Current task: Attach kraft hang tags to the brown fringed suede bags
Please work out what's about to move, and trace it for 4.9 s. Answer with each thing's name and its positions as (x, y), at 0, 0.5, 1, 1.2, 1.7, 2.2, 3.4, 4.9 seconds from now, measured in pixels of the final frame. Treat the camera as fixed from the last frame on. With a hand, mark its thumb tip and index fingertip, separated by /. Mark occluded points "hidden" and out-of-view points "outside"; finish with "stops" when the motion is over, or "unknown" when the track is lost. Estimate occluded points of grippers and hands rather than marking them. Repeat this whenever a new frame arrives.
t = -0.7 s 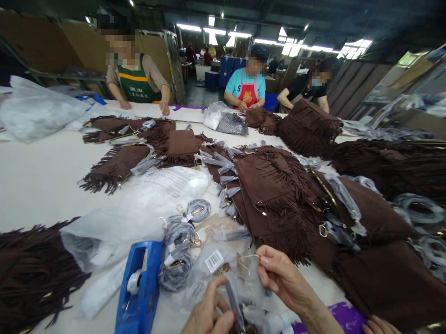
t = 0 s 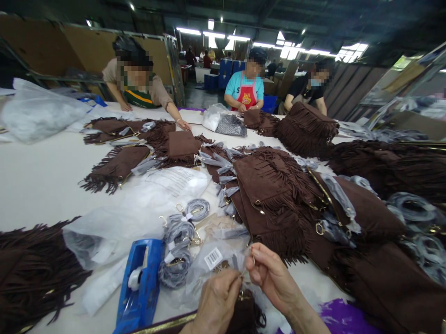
brown fringed suede bag: (233, 322) (236, 320) (239, 321) (239, 326) (246, 327) (243, 327) outside outside
kraft hang tag with string: (246, 273) (242, 273) (247, 267) hidden hidden hidden hidden (262, 286)
left hand: (235, 278)/(243, 287) (231, 279)/(235, 281) (230, 283)/(232, 292) (232, 287)/(236, 292) (239, 299)/(245, 291) (240, 282)/(239, 288) (239, 303)/(243, 302) (233, 313)/(239, 314)
right hand: (252, 251)/(252, 257) (237, 289)/(228, 265) (265, 276)/(246, 261) (241, 289)/(227, 281) (265, 284)/(262, 297) (253, 285)/(245, 288) (254, 287)/(253, 303) (258, 314)/(249, 318)

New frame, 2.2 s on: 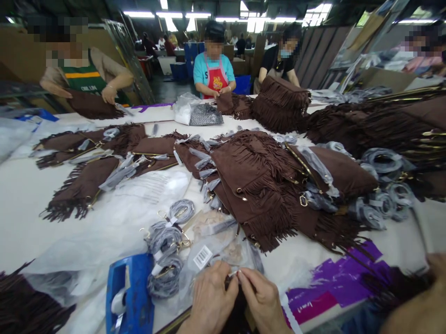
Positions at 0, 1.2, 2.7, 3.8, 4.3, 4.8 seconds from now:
brown fringed suede bag: (236, 320) (243, 331) outside outside outside outside
left hand: (229, 275)/(230, 282) (231, 296)/(235, 294) (225, 309)/(230, 308) (227, 310)/(232, 311) (227, 315)/(233, 317) (221, 315)/(228, 331)
right hand: (241, 276)/(235, 280) (241, 278)/(243, 294) (246, 305)/(238, 312) (242, 308)/(232, 312) (241, 314)/(237, 318) (238, 326)/(240, 329)

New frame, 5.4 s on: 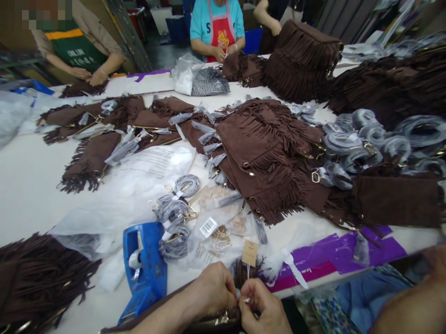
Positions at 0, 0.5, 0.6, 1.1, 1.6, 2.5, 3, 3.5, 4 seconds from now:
brown fringed suede bag: (199, 314) (196, 310) (196, 310) (194, 309) (193, 307) stops
left hand: (229, 304)/(238, 305) (233, 308)/(236, 311) (232, 307)/(234, 309) (228, 310)/(236, 311) (234, 319)/(239, 326) (229, 307)/(230, 306) (230, 311)/(239, 324) (237, 323)/(241, 329) (236, 314)/(238, 319)
right hand: (242, 303)/(243, 302) (247, 315)/(249, 313) (247, 315)/(247, 312) (245, 316)/(244, 315) (246, 318)/(248, 317) (247, 312)/(244, 317) (243, 311)/(241, 314) (244, 315)/(244, 322) (248, 313)/(243, 313)

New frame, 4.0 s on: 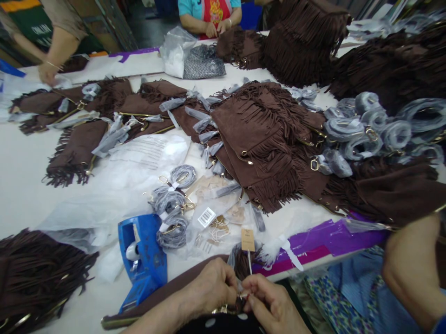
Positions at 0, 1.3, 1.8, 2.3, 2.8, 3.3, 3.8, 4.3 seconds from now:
kraft hang tag with string: (247, 239) hidden hidden hidden hidden hidden (257, 288) (276, 306)
left hand: (235, 299)/(238, 303) (234, 273)/(230, 278) (233, 268)/(228, 274) (232, 267)/(230, 274) (230, 266)/(231, 273) (228, 266)/(231, 271) (229, 259)/(227, 260) (233, 267)/(231, 271)
right hand: (247, 298)/(243, 298) (234, 262)/(237, 268) (233, 262)/(237, 268) (234, 264)/(236, 267) (236, 265)/(236, 268) (241, 263)/(236, 266) (268, 295)/(257, 283) (267, 305)/(266, 298)

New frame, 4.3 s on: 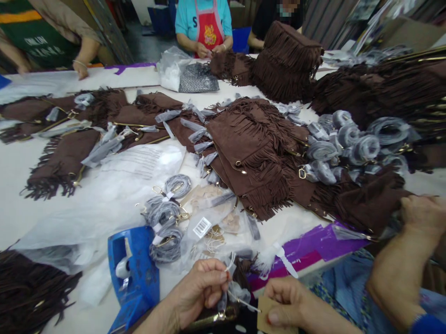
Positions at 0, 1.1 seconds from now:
brown fringed suede bag: (199, 311) (187, 303)
kraft hang tag with string: (273, 315) (240, 288)
left hand: (230, 277)/(228, 282) (235, 319)/(251, 326)
right hand: (264, 315)/(264, 308) (238, 272)/(243, 286)

